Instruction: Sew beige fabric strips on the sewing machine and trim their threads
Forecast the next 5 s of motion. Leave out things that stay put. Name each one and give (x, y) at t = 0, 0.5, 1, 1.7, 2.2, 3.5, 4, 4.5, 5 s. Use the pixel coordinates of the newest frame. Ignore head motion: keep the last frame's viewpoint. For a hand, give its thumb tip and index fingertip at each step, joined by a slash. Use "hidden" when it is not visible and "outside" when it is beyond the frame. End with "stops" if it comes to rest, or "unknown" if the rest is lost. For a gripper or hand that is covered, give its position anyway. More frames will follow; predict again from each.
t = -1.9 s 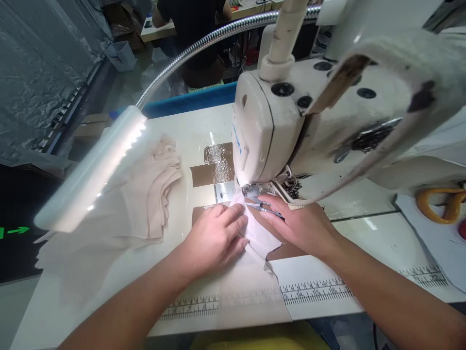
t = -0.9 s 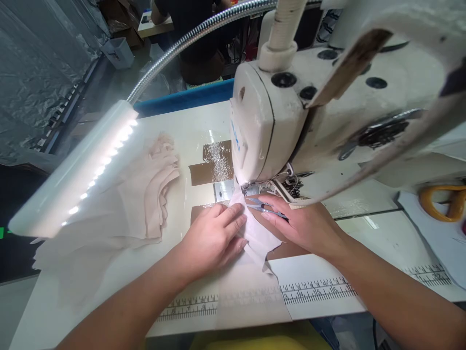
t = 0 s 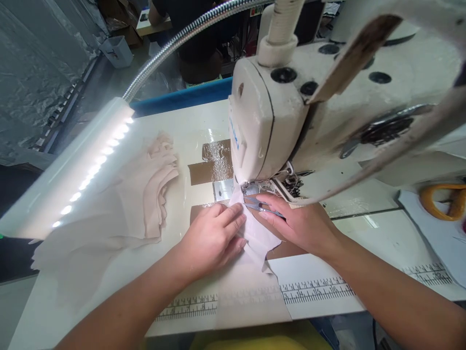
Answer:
beige fabric strip: (249, 267) (249, 268) (248, 267) (247, 271) (247, 281) (286, 286) (279, 273) (265, 298) (265, 296)
black thread snips: (267, 209) (267, 210) (270, 209) (264, 215) (262, 230) (297, 230) (298, 224) (265, 255) (265, 253)
left hand: (243, 239)/(247, 218) (244, 239)/(248, 218) (244, 239)/(247, 218) (243, 237)/(245, 214) (224, 259)/(228, 256) (250, 259)/(239, 239) (239, 248)/(234, 252) (238, 245)/(243, 243) (238, 243)/(244, 235)
right hand: (262, 207)/(260, 201) (262, 208)/(260, 204) (265, 207)/(262, 204) (266, 215)/(257, 213) (253, 233)/(246, 231) (279, 231)/(270, 225) (287, 223)/(280, 201) (260, 251)/(250, 231) (263, 249)/(252, 230)

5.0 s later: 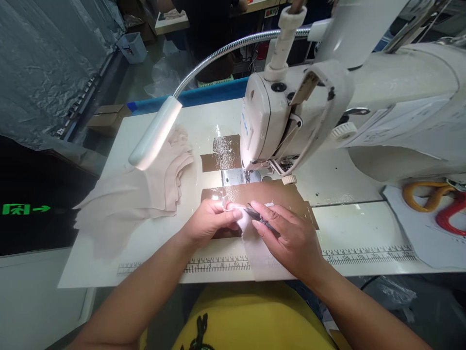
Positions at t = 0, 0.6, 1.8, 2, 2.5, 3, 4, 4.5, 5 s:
beige fabric strip: (261, 251) (259, 250) (258, 248) (258, 248) (258, 250) (257, 250) (260, 253) (258, 244) (254, 243)
black thread snips: (263, 222) (262, 222) (265, 219) (268, 219) (260, 222) (260, 221) (264, 221) (296, 197) (311, 201)
left hand: (242, 212)/(247, 210) (243, 214)/(246, 217) (251, 222)/(254, 216) (248, 214)/(251, 222) (246, 213)/(251, 215) (244, 213)/(249, 220) (249, 219)/(250, 232) (246, 213)/(248, 217) (232, 192)/(229, 201)
right hand: (261, 219)/(253, 204) (261, 220)/(253, 204) (258, 220)/(256, 195) (259, 217)/(257, 196) (259, 222)/(254, 206) (261, 220)/(253, 204) (264, 216)/(259, 217) (282, 203)/(281, 187) (257, 214)/(260, 222)

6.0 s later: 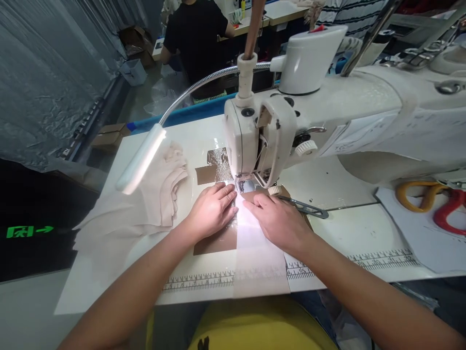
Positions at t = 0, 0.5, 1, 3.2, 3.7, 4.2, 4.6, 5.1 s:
beige fabric strip: (257, 248) (256, 249) (256, 250) (221, 260) (222, 255) (225, 253) (226, 251) (223, 250)
left hand: (237, 208)/(238, 194) (238, 203)/(233, 198) (238, 203)/(236, 199) (170, 285)/(163, 280) (241, 210)/(248, 204) (238, 210)/(242, 204) (240, 213)/(245, 200) (236, 211)/(246, 200)
right hand: (264, 211)/(246, 204) (264, 207)/(247, 198) (266, 209)/(251, 203) (260, 249)/(253, 249) (258, 212)/(253, 215) (258, 210)/(250, 211) (257, 208)/(247, 206) (257, 208)/(254, 214)

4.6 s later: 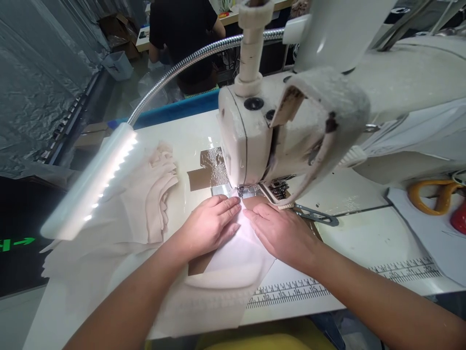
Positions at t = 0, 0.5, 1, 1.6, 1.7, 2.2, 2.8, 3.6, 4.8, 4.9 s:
beige fabric strip: (226, 272) (222, 272) (221, 272) (221, 273) (220, 273) (214, 272) (213, 274) (208, 273) (205, 268) (205, 278)
left hand: (239, 224)/(244, 208) (235, 222)/(246, 209) (233, 220)/(242, 213) (236, 220)/(241, 214) (237, 220)/(242, 214) (232, 219)/(241, 211) (239, 222)/(243, 210) (231, 217)/(241, 209) (226, 218)/(234, 197) (230, 232)/(235, 211)
right hand: (259, 218)/(247, 215) (259, 219)/(256, 224) (260, 219)/(260, 228) (262, 219)/(262, 230) (261, 219)/(262, 230) (258, 218)/(254, 222) (258, 218)/(257, 224) (256, 220)/(256, 224) (246, 219)/(239, 206) (247, 216)/(239, 206)

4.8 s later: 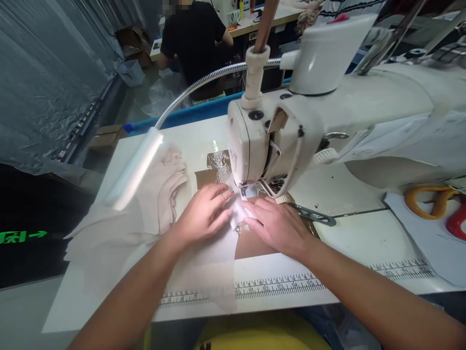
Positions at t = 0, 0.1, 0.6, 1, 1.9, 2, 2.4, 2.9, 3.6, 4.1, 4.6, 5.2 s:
beige fabric strip: (210, 258) (209, 267) (204, 263) (192, 273) (206, 268) (208, 265) (182, 274) (193, 267) (189, 265) (191, 272) (189, 284) (108, 222)
left hand: (230, 213)/(238, 195) (234, 227)/(239, 207) (183, 277)/(202, 276) (160, 296)/(166, 276) (126, 315)/(139, 303) (147, 323)/(160, 307) (244, 271)/(244, 244) (256, 265)/(239, 223) (256, 265)/(239, 223) (254, 272)/(242, 228) (156, 330)/(162, 303) (70, 259)/(60, 234)
right hand: (248, 216)/(243, 204) (250, 213)/(243, 205) (252, 220)/(241, 209) (245, 221)/(240, 215) (304, 274)/(285, 282) (307, 278)/(286, 276) (274, 281)/(257, 271) (276, 259)/(274, 251) (273, 237)/(274, 244) (322, 241)/(319, 221) (281, 276)/(283, 285) (158, 186)/(167, 174)

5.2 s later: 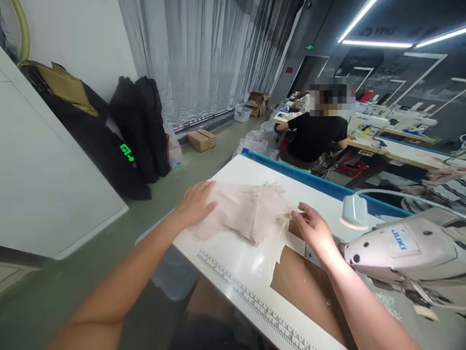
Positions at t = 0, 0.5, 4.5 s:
left hand: (217, 204)/(217, 186) (233, 218)/(235, 182) outside
right hand: (296, 211)/(296, 206) (240, 194)/(245, 183) unknown

